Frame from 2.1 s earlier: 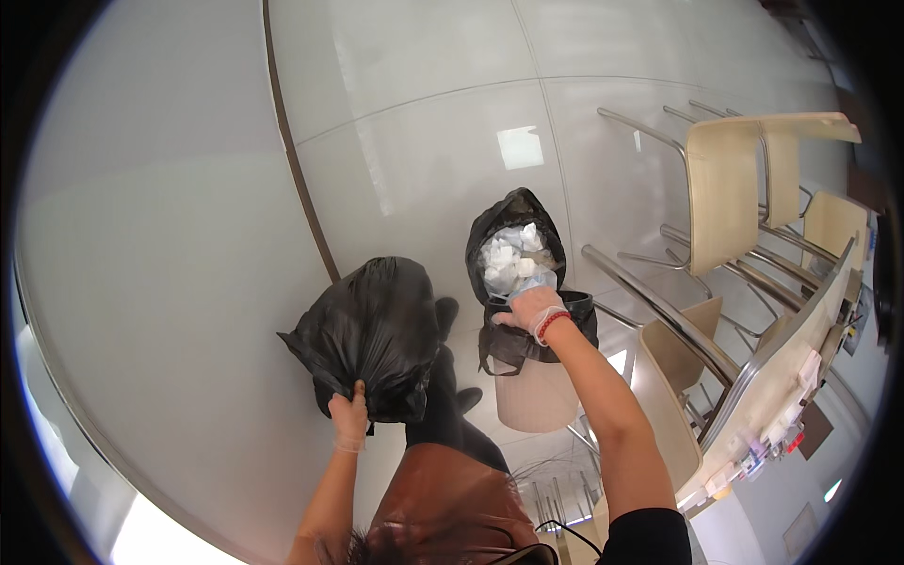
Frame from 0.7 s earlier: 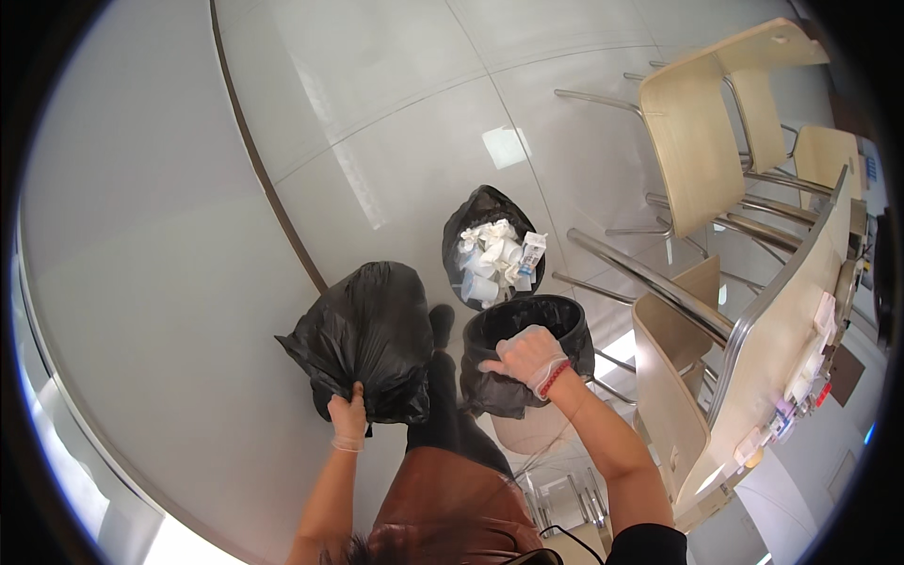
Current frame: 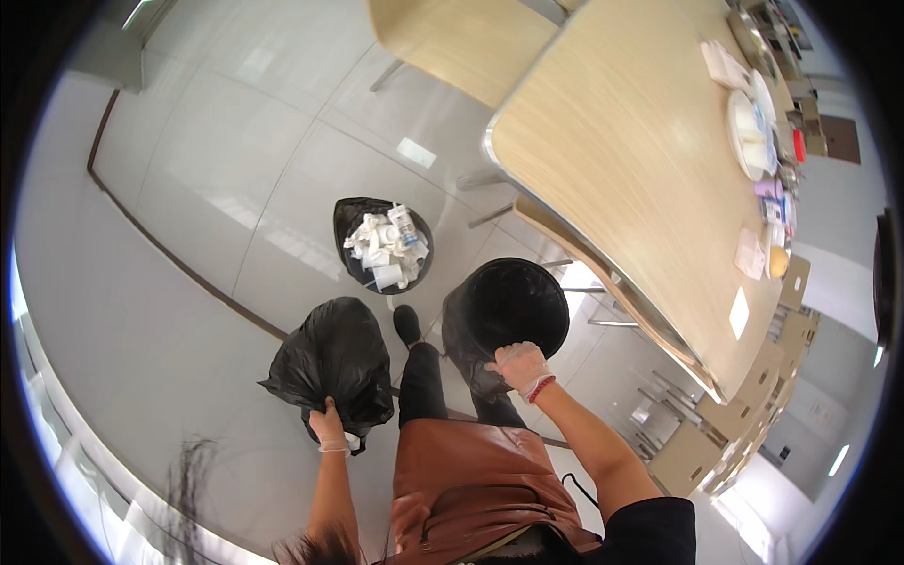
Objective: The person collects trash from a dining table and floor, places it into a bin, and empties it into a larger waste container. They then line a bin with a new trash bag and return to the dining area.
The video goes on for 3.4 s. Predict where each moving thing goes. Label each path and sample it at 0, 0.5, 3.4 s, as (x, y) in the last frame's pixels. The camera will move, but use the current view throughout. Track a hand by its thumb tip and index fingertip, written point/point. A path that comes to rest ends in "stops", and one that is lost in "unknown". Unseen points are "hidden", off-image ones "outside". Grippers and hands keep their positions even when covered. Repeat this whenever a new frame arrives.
pink bin with black liner: (504, 322) (570, 391) hidden
left hand: (328, 395)/(325, 411) (296, 381)/(277, 388) unknown
right hand: (488, 369)/(507, 363) (555, 397)/(555, 406) (752, 75)/(750, 71)

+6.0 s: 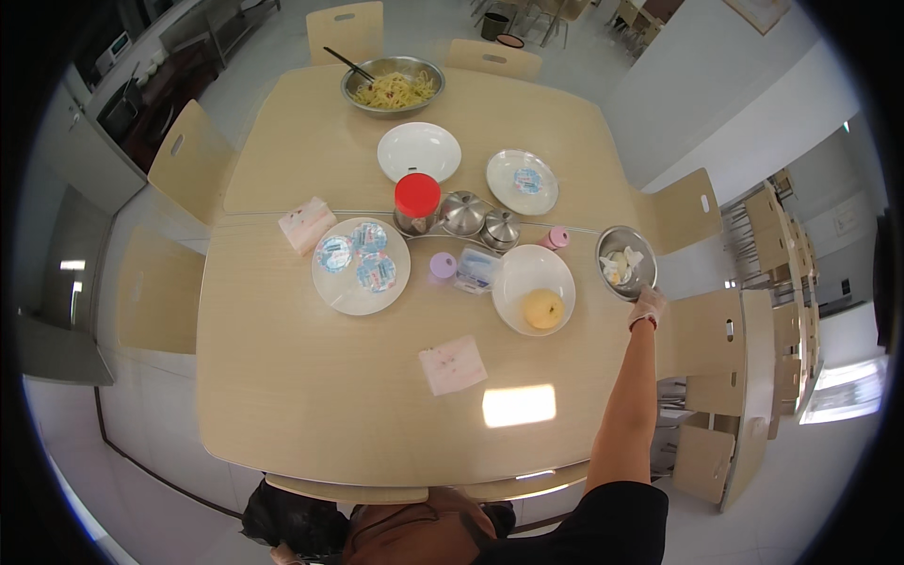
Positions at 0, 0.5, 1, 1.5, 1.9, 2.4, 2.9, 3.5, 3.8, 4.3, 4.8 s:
bunched black trash bags: hidden (314, 529) (328, 542) (338, 535) (324, 534) (299, 532) (286, 525) (273, 527) (286, 537) (285, 531) (225, 498)
black bin with yellow rim: hidden (286, 455) (286, 455) (286, 455) (286, 455) (286, 455) (286, 455) (324, 444) (288, 452) (207, 439) (239, 388)
black bin liner full of paper waste: hidden (284, 453) (284, 453) (284, 453) (284, 453) (284, 453) (284, 453) (321, 441) (284, 449) (205, 435) (238, 385)
small stainless steel bowl: (626, 263) (329, 461) (305, 456) (312, 443) (267, 486) (301, 337) (293, 345) stops
crumpled tissues and food scraps: (620, 264) (335, 452) (313, 453) (304, 455) hidden hidden hidden hidden hidden hidden hidden
right hand: (639, 285)/(641, 286) (334, 452)/(334, 447) (297, 443)/(299, 439) (299, 428)/(302, 423) (269, 469)/(274, 463) (328, 350)/(334, 353) (292, 471)/(294, 465) (343, 438)/(351, 434) (309, 448)/(319, 448) (229, 436)/(238, 438) (265, 398)/(270, 400)

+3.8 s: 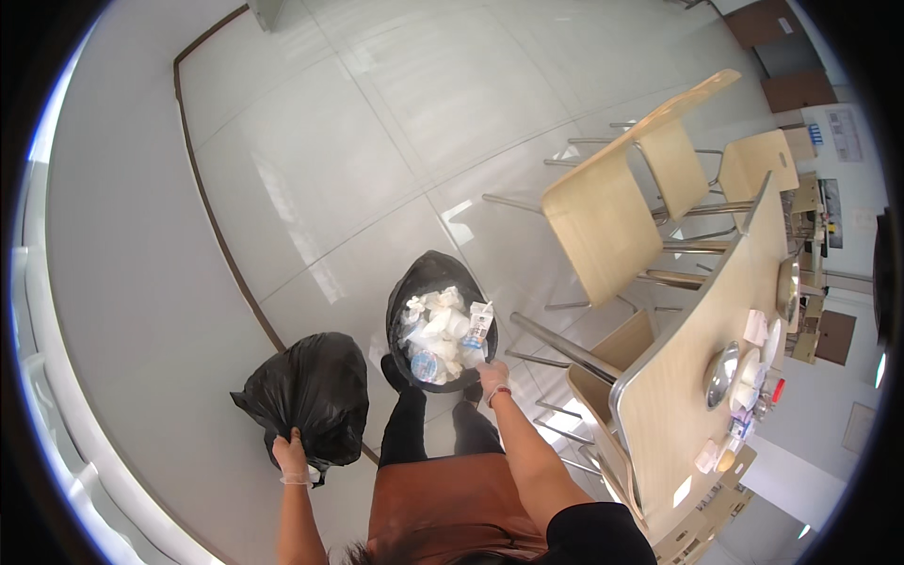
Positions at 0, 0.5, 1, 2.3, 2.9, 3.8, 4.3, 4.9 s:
bunched black trash bags: (309, 397) (297, 375) (278, 271) (340, 207) (326, 217) (293, 82) (312, 60) outside
black bin with yellow rim: (442, 333) (439, 241) (456, 214) (475, 200) (458, 214) (535, 67) outside outside
black bin liner full of paper waste: (442, 326) (441, 232) (459, 210) (477, 197) (460, 210) (537, 65) outside outside
light wooden chair with metal legs: (600, 212) (600, 212) (600, 212) (629, 231) (639, 234) (639, 234) (639, 234) hidden
left hand: (295, 428)/(290, 437) (278, 384)/(269, 391) (244, 291)/(241, 306) (303, 212)/(291, 220) (294, 224)/(286, 236) (266, 84)/(259, 90) (302, 64)/(298, 70) outside
right hand: (477, 360)/(479, 367) (495, 290)/(492, 300) (471, 258)/(471, 264) (539, 281)/(534, 289) (471, 250)/(468, 259) (545, 104)/(544, 119) (529, 4)/(526, 4) outside

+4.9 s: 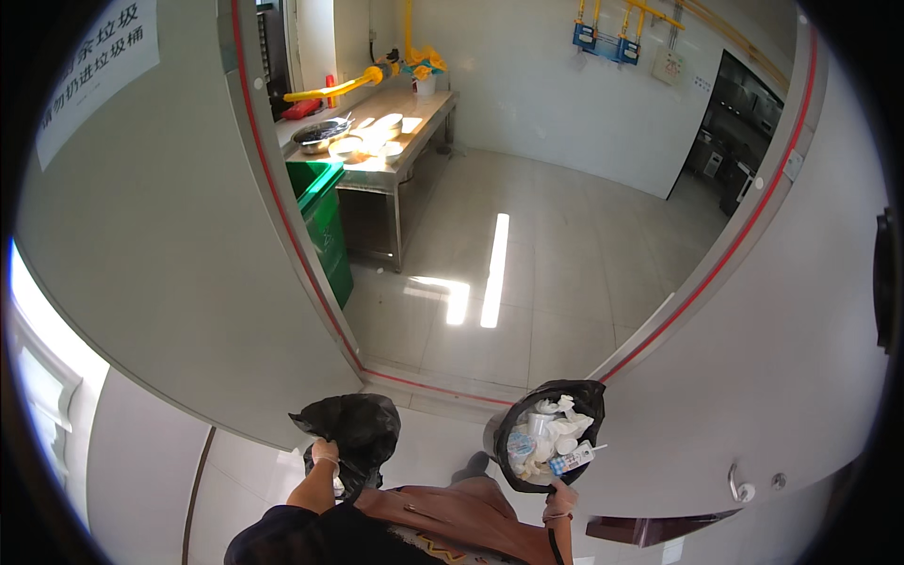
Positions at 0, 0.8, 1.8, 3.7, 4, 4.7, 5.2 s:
bunched black trash bags: (350, 434) (422, 343) (490, 235) (633, 151) (670, 144) (684, 111) (682, 76)
black bin with yellow rim: (541, 441) (578, 273) (620, 225) (682, 196) (699, 186) (708, 164) (698, 138)
black bin liner full of paper waste: (549, 436) (584, 274) (627, 228) (685, 197) (703, 188) (712, 166) (702, 142)
left hand: (332, 440)/(325, 444) (415, 349)/(412, 348) (476, 228)/(470, 232) (625, 155)/(622, 155) (665, 144)/(663, 147) (686, 111)/(685, 113) (668, 64)/(666, 64)
right hand: (553, 487)/(550, 485) (592, 303)/(592, 304) (628, 246)/(625, 249) (676, 205)/(675, 205) (693, 195)/(695, 195) (706, 169)/(705, 170) (703, 148)/(703, 149)

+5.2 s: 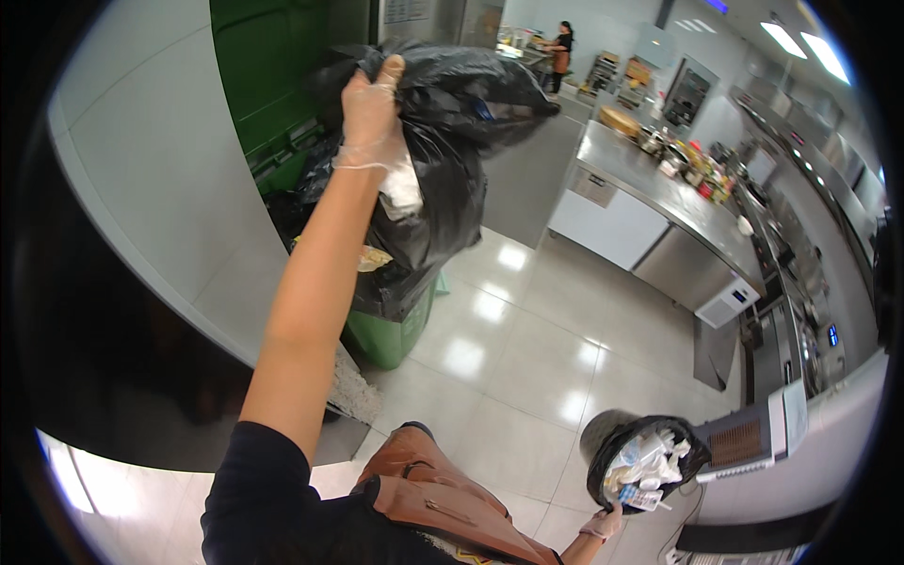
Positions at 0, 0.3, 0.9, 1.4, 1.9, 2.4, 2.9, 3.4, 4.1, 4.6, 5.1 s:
bunched black trash bags: (424, 162) (362, 182) (356, 206) (417, 106) stops
black bin with yellow rim: (633, 458) (616, 356) (555, 234) (473, 130) (436, 119) (438, 108) (452, 109) (458, 121) (493, 126) (512, 129) (515, 163)
black bin liner full of paper waste: (647, 462) (629, 358) (557, 227) (468, 121) (450, 110) (452, 99) (457, 97) (460, 115) (435, 75) (375, 186) (362, 231)
left hand: (401, 57)/(402, 55) (370, 202)/(368, 207) (371, 266)/(373, 244) (430, 99)/(428, 104) (479, 141)/(485, 122) (466, 135)/(472, 120) (478, 132)/(475, 130) (470, 102)/(466, 100) outside (346, 166)/(341, 164) (394, 270)/(393, 253)
right hand: (620, 503)/(612, 510) (617, 405)/(613, 414) (590, 279)/(591, 263) (513, 116)/(516, 122) (479, 106)/(482, 108) (489, 122)/(479, 136) (466, 93)/(465, 93) (483, 124)/(491, 129) (505, 113)/(508, 117) (550, 127)/(551, 135) (557, 150)/(559, 161)

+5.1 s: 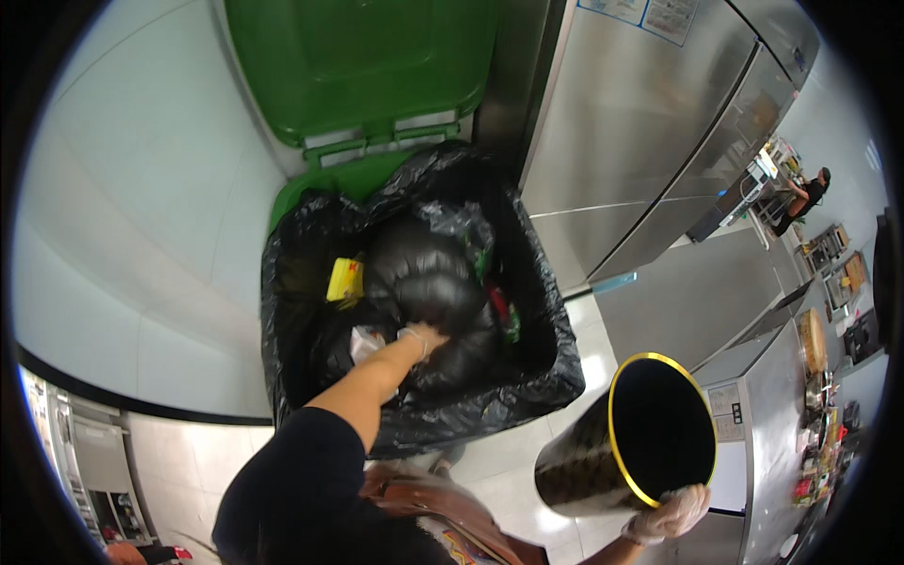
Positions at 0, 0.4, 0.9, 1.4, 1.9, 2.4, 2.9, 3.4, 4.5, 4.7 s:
bunched black trash bags: (353, 346) (353, 346) (383, 342) (374, 368) hidden hidden hidden hidden hidden hidden
black bin with yellow rim: (636, 438) (641, 442) (634, 432) (639, 453) (182, 558) (122, 535) (122, 497) (96, 444) (81, 342) (74, 328)
left hand: (429, 364)/(451, 338) (446, 334)/(462, 320) (411, 368)/(423, 349) (404, 349)/(407, 334) (244, 503)/(236, 489) outside (137, 534)/(143, 532) (107, 473)/(109, 475) (73, 393)/(74, 397) (66, 375)/(64, 377)
right hand: (684, 500)/(677, 496) (688, 493)/(672, 503) (689, 471)/(696, 470) (694, 498)/(691, 498) outside (119, 543)/(127, 545) (110, 498)/(112, 490) (86, 437)/(80, 429) (79, 330)/(81, 332) (72, 317)/(74, 318)

